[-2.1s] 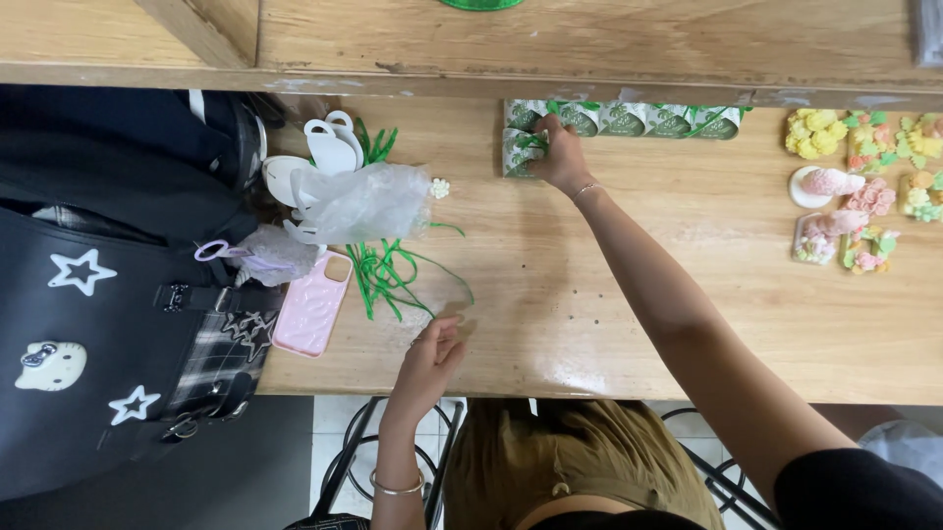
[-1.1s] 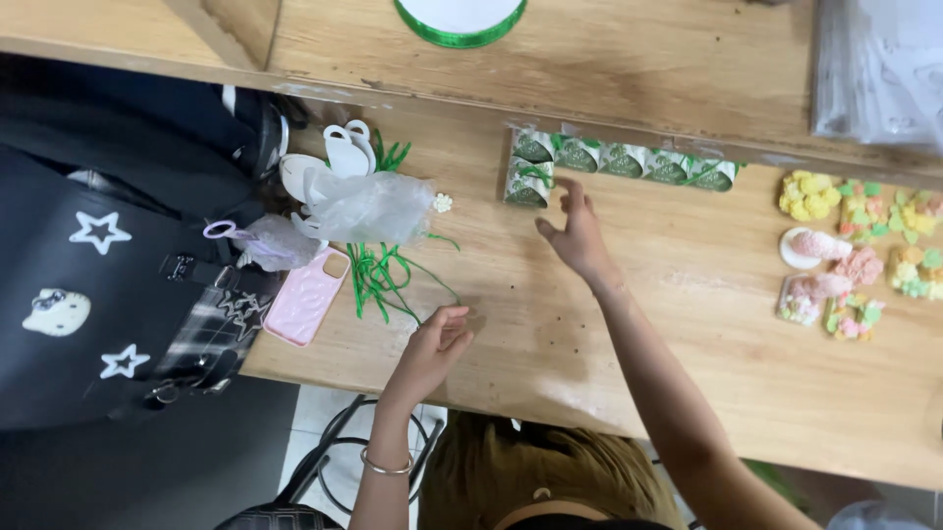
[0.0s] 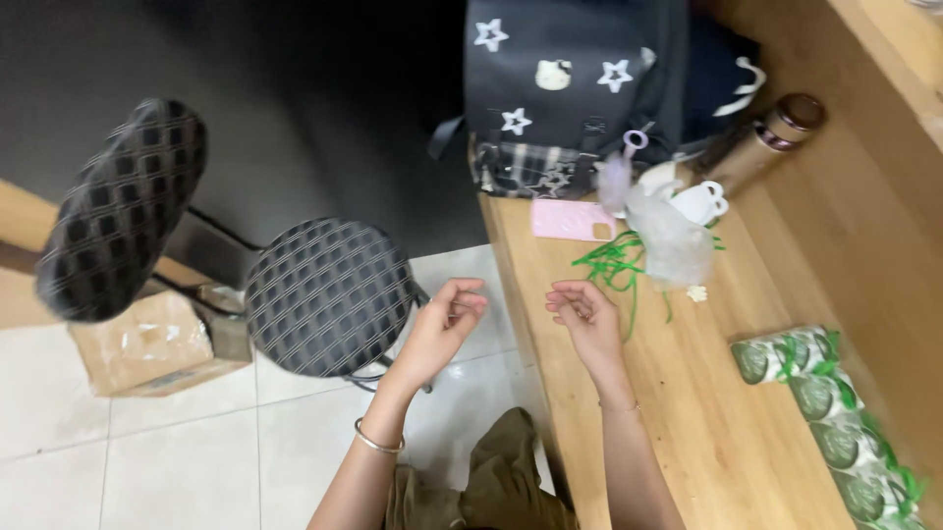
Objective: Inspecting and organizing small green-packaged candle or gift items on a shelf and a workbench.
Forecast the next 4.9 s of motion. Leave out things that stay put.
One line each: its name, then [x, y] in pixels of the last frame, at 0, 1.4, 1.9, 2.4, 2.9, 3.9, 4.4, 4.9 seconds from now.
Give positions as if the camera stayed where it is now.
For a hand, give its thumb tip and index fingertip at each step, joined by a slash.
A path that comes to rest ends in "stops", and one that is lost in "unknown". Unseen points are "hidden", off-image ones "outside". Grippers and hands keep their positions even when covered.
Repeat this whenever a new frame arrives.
left hand: [477, 313]/[480, 287] outside outside outside outside unknown
right hand: [562, 300]/[558, 287] outside outside outside outside unknown

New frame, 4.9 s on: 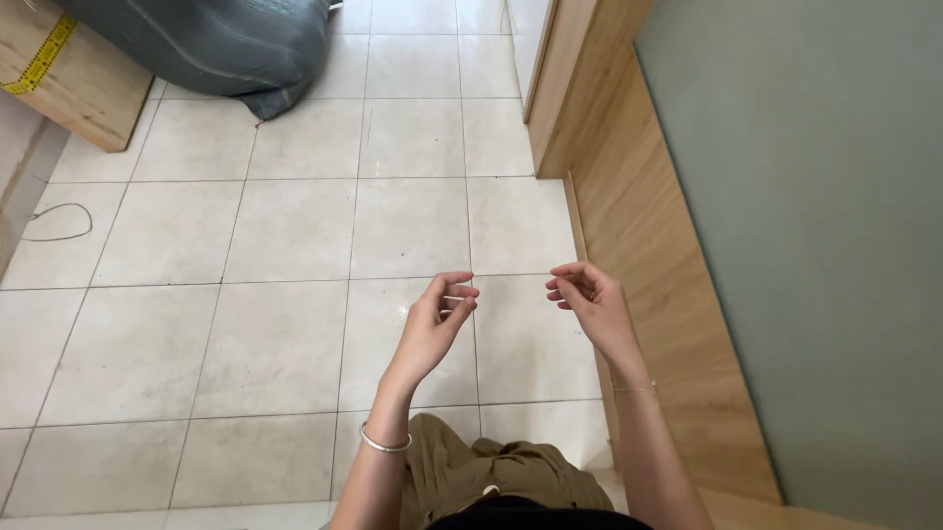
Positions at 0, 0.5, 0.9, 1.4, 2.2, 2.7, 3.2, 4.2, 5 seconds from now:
left hand: [471, 301]/[471, 277] [432, 114]/[435, 103] [420, 14]/[425, 6] outside outside outside outside outside outside
right hand: [561, 281]/[552, 277] [509, 110]/[505, 110] [481, 15]/[478, 16] outside outside outside outside outside outside

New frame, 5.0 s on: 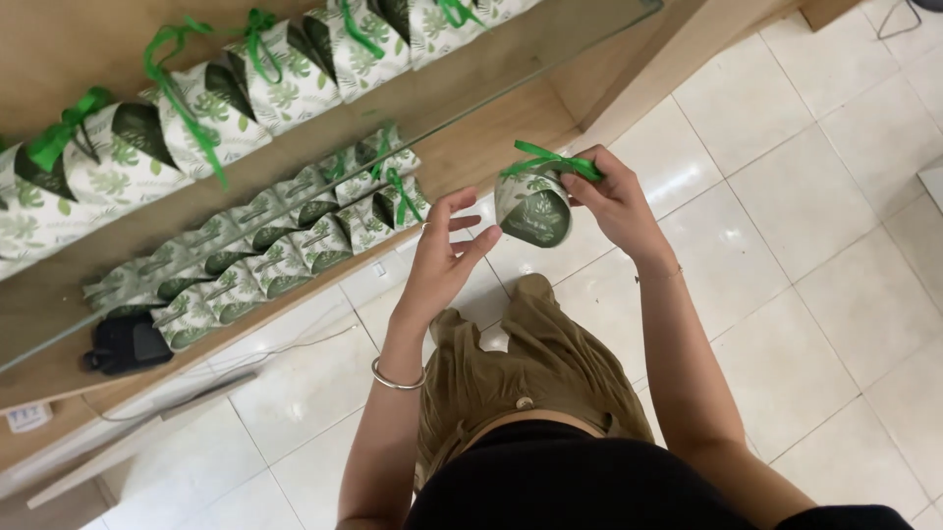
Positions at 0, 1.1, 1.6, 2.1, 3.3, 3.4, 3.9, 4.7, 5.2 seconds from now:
green leaf-print gift box with ribbon: [532, 206] [912, 216] outside outside outside outside outside outside outside
left hand: [497, 232]/[474, 193] [924, 218]/[878, 181] outside outside outside outside outside outside outside
right hand: [569, 175]/[568, 175] [942, 238]/[929, 213] outside outside outside outside outside outside outside

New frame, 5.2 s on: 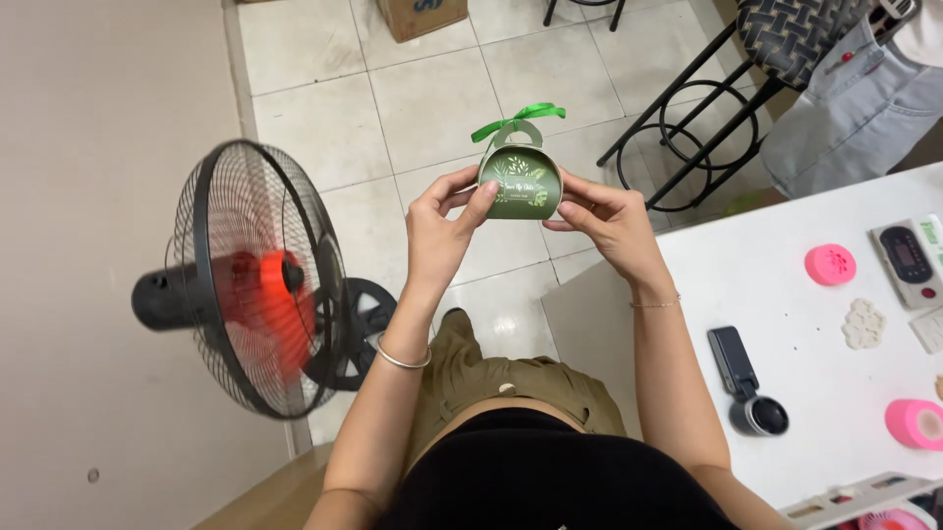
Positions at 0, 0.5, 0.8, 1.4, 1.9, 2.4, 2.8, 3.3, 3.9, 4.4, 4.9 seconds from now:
green leaf-print gift box with ribbon: [519, 181] [525, 27] outside outside outside outside outside outside outside outside outside
left hand: [493, 186]/[478, 169] [502, 14]/[490, 17] outside outside outside outside outside outside outside outside outside
right hand: [561, 205]/[553, 169] [557, 44]/[555, 16] outside outside outside outside outside outside outside outside outside

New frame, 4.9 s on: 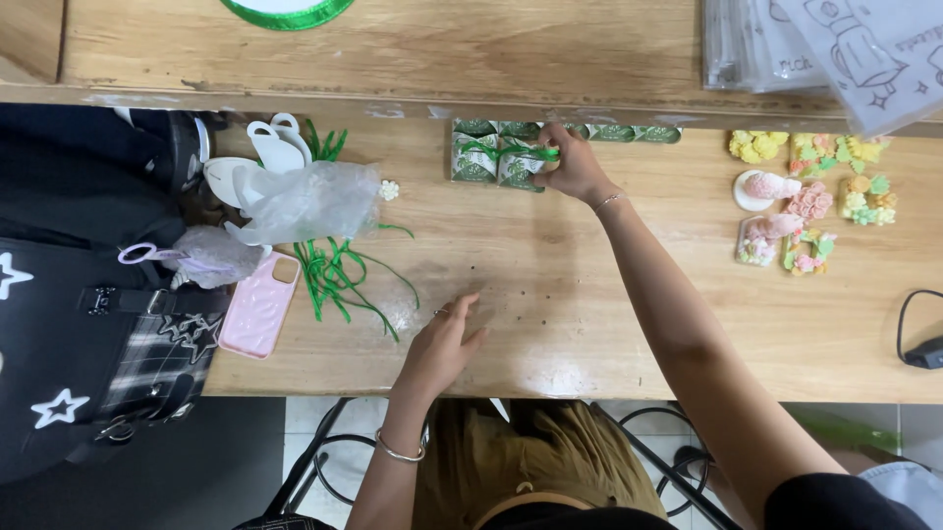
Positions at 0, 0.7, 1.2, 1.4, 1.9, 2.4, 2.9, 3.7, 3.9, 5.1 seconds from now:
left hand: [484, 331]/[472, 297] [476, 334]/[466, 309] [487, 315]/[480, 295] [475, 315]/[475, 290] [450, 389]/[436, 365] outside outside outside outside outside
right hand: [534, 179]/[544, 144] [522, 170]/[535, 128] [560, 212]/[578, 165] [575, 241]/[588, 196] [464, 286]/[448, 263] outside outside outside outside outside

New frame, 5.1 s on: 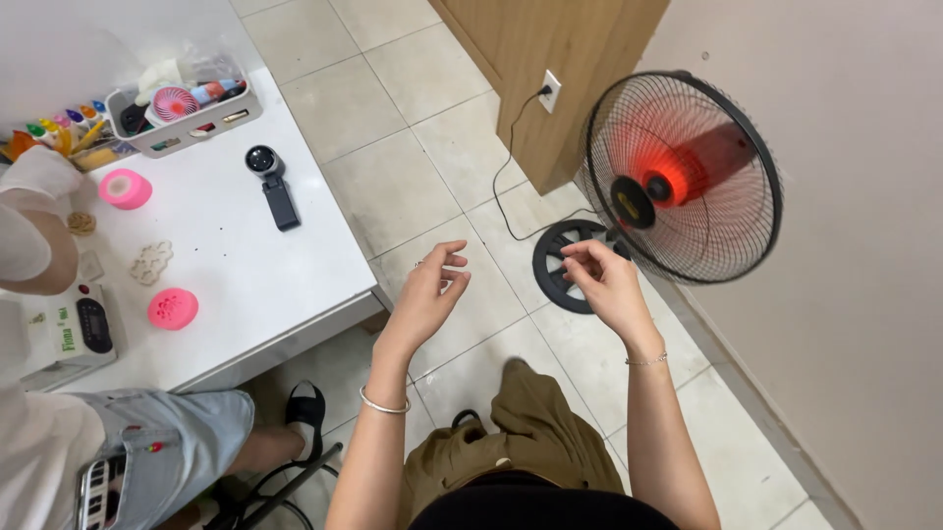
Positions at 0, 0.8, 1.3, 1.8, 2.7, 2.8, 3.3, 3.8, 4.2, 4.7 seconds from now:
left hand: [468, 275]/[465, 245] [423, 40]/[412, 26] outside outside outside outside outside outside outside outside
right hand: [568, 262]/[565, 255] [494, 26]/[488, 24] outside outside outside outside outside outside outside outside

